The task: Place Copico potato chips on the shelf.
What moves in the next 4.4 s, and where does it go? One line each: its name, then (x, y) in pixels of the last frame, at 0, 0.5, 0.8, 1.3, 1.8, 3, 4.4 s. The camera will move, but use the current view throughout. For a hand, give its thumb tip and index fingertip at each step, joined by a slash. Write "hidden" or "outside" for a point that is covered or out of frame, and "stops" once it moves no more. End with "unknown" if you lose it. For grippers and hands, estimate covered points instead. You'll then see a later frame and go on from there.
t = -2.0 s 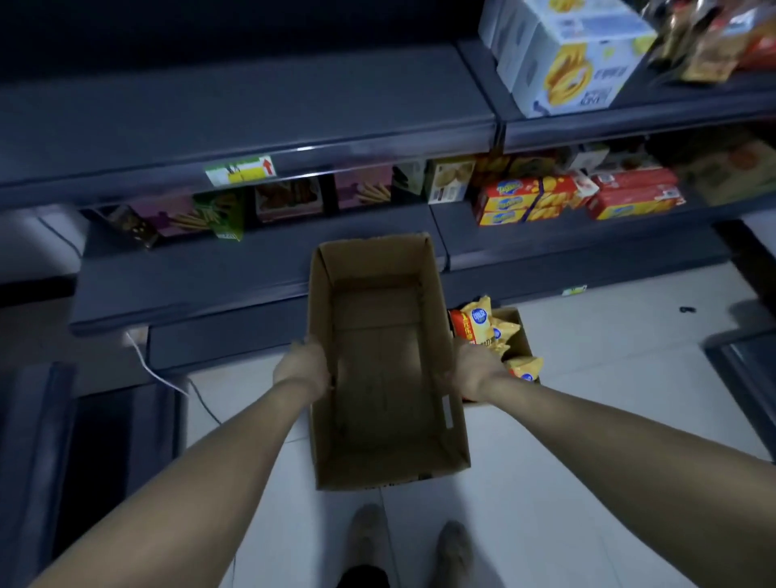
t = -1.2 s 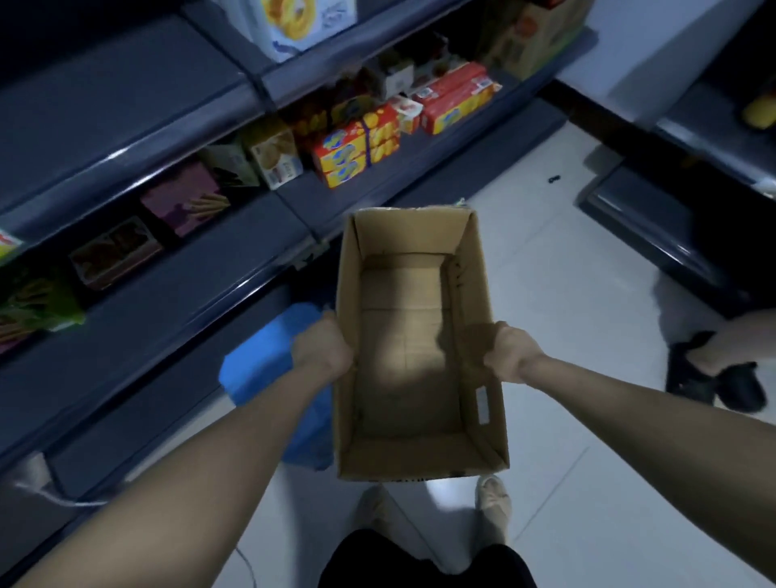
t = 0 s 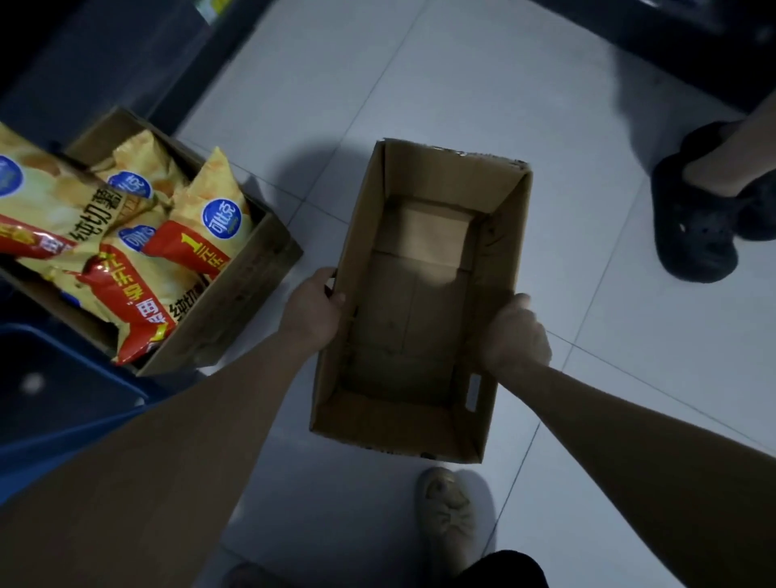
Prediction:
long rectangular cardboard box: (421, 301) (415, 319) stops
squarish cardboard box: (152, 249) (152, 249) (126, 247) (139, 245) (124, 199) hidden hidden
yellow Copico chip bag: (42, 206) (42, 206) (32, 205) (48, 199) (5, 119) hidden hidden
yellow Copico chip bag: (136, 285) (136, 285) (131, 281) (150, 281) (118, 239) hidden hidden
yellow Copico chip bag: (204, 224) (204, 224) (200, 220) (220, 219) (216, 174) hidden hidden
yellow Copico chip bag: (139, 176) (139, 176) (131, 175) (145, 171) (132, 106) hidden hidden
yellow Copico chip bag: (70, 289) (70, 289) (71, 287) (88, 289) (31, 235) hidden hidden
left hand: (340, 288)/(337, 270) (101, 285)/(90, 279) (72, 327)/(29, 329) (102, 325)/(102, 332) (18, 296)/(40, 303) unknown
right hand: (506, 324)/(517, 311) (262, 255)/(276, 247) (230, 216)/(247, 188) (219, 214)/(250, 207) (201, 157)/(255, 177) unknown

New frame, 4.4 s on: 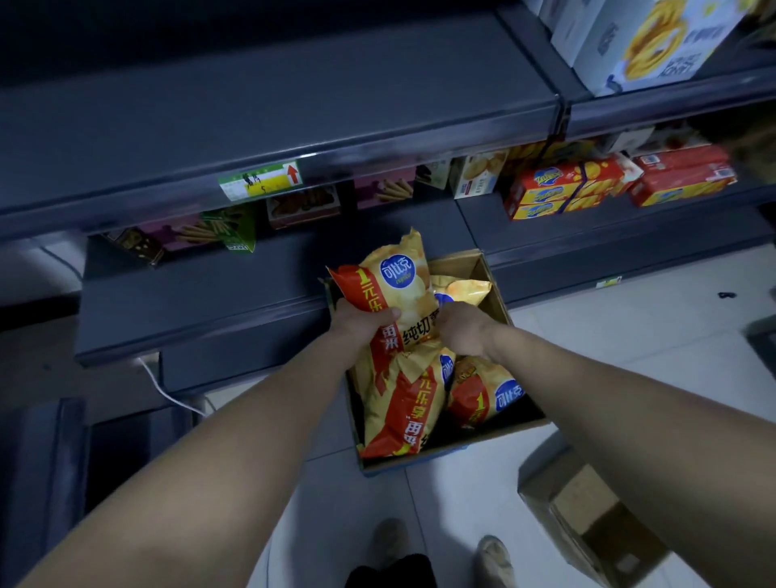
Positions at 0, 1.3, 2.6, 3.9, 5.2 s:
yellow Copico chip bag: (390, 291) (416, 255) outside outside outside
yellow Copico chip bag: (406, 400) (429, 337) (182, 30) outside outside
left hand: (402, 309)/(365, 302) (370, 286)/(367, 292) outside outside (380, 290)/(373, 281)
right hand: (444, 331)/(433, 339) (484, 296)/(487, 294) outside (135, 14)/outside (461, 259)/(458, 262)

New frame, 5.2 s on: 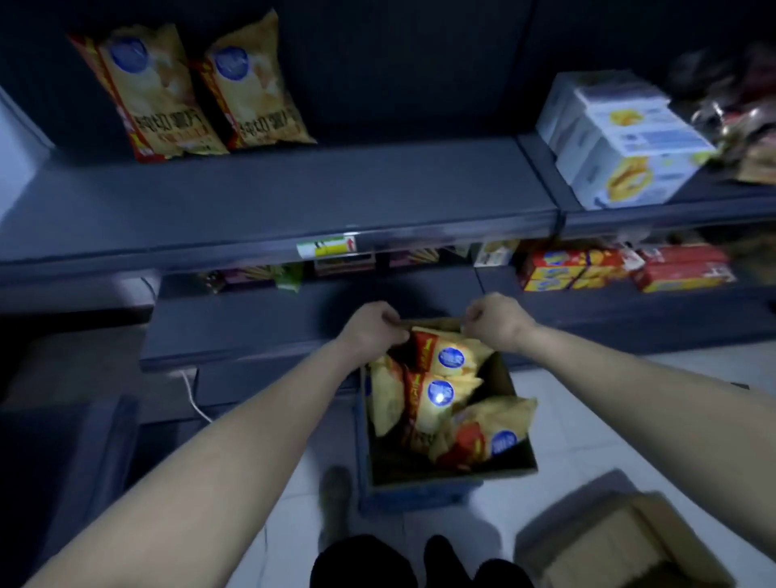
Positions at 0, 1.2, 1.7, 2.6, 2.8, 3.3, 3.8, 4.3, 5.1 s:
yellow Copico chip bag: (483, 433) (497, 370) (510, 344) (462, 109) (399, 99) (356, 80) (356, 83) (360, 92) (360, 92)
yellow Copico chip bag: (449, 354) (426, 355) (434, 348) (293, 191) (255, 177) (241, 190) (247, 194) (234, 176) (192, 160)
left hand: (405, 339)/(401, 331) (441, 363)/(422, 325) (439, 335)/(438, 331) (225, 127)/(201, 123) (176, 110)/(154, 105) (152, 100)/(139, 98) (163, 95)/(152, 94) (124, 69)/(110, 66) (110, 133)/(98, 113)
right hand: (470, 323)/(468, 325) (531, 380)/(526, 367) (554, 327)/(549, 320) (530, 38)/(531, 53) (447, 37)/(445, 48) (378, 37)/(384, 35) (382, 56)/(421, 50) (220, 120)/(233, 106) (151, 121)/(178, 91)

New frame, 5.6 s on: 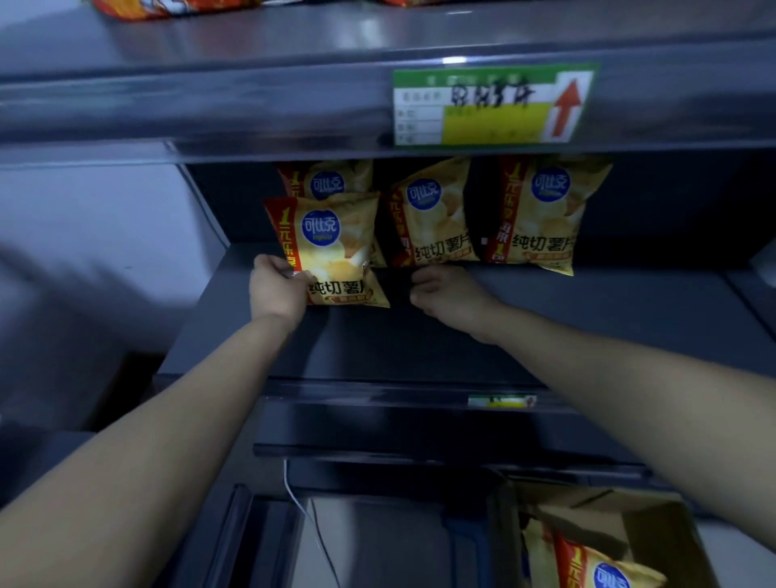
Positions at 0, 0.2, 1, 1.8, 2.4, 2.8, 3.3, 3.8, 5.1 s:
yellow Copico chip bag: (540, 555) (540, 555) (535, 575) (537, 575) (575, 576) (646, 537) (592, 448) (472, 348) (469, 267)
yellow Copico chip bag: (604, 567) (604, 567) outside outside (624, 553) outside outside (660, 310) (611, 251)
left hand: (306, 270)/(292, 263) (386, 305)/(383, 301) outside/(551, 567) (547, 566)/(569, 527) (580, 545)/(592, 543) (656, 524)/(660, 527) (637, 443)/(572, 399) (456, 315)/(413, 295) (460, 220)/(440, 219)
right hand: (409, 298)/(410, 278) (477, 341)/(466, 331) outside (624, 566)/(618, 569) (677, 543)/(681, 534) outside outside (754, 266)/(750, 260) (675, 208)/(694, 227)

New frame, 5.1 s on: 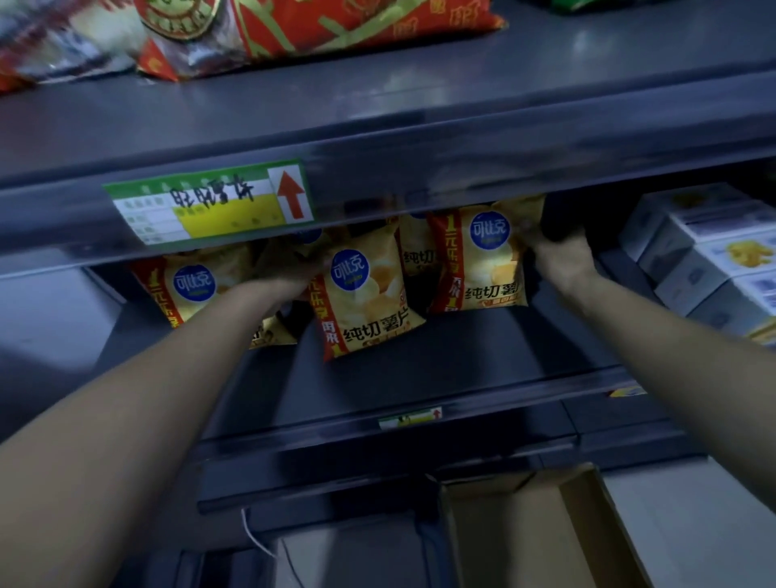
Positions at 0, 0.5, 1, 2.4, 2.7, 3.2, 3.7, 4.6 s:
yellow Copico chip bag: (361, 291) (361, 289) (355, 289) (337, 276) (337, 276) (337, 276) (337, 276) (367, 278)
yellow Copico chip bag: (483, 257) (481, 253) (481, 253) (483, 251) (496, 244) (487, 246) stops
left hand: (329, 255)/(316, 253) (332, 277)/(314, 291) (323, 262)/(287, 248) (432, 200)/(421, 220) (456, 203)/(465, 211) (460, 205)/(473, 223) (385, 239)/(369, 227) (356, 241)/(356, 242)
right hand: (518, 214)/(547, 225) (455, 257)/(457, 243) (374, 317)/(386, 282) (476, 285)/(499, 249) (488, 273)/(508, 234) (489, 274)/(505, 237) (479, 268)/(483, 252) (381, 301)/(402, 253)

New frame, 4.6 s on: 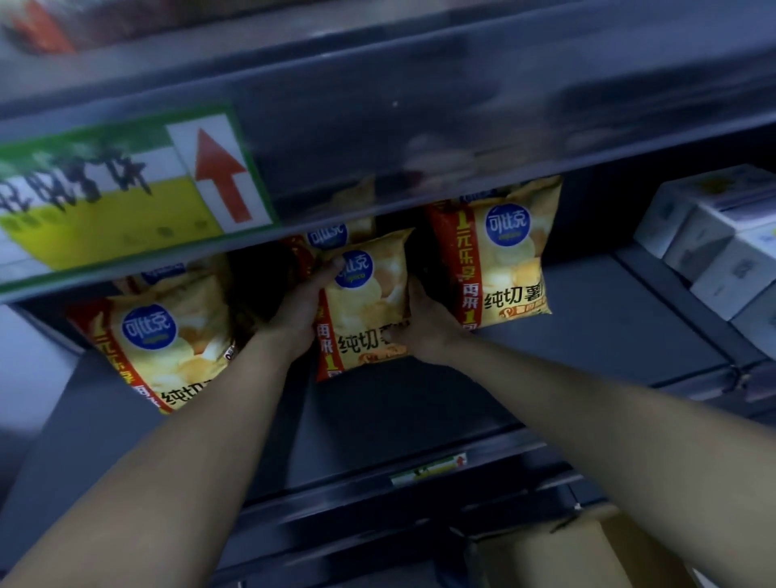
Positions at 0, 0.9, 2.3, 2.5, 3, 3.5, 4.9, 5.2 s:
yellow Copico chip bag: (167, 339) (167, 339) (199, 334) stops
yellow Copico chip bag: (363, 303) (365, 307) (348, 304) (348, 304) (348, 304) (345, 296) hidden hidden
left hand: (346, 260)/(346, 261) (337, 308)/(293, 276) (128, 297)/(185, 298) (163, 339)/(189, 323) (201, 358)/(177, 345) (327, 331)/(307, 302) (525, 501)/(492, 417) unknown
right hand: (381, 329)/(400, 270) (411, 324)/(416, 299) (220, 351)/(248, 314) (218, 365)/(254, 321) (349, 338)/(361, 306) (356, 340)/(388, 303) (603, 513)/(561, 374) unknown

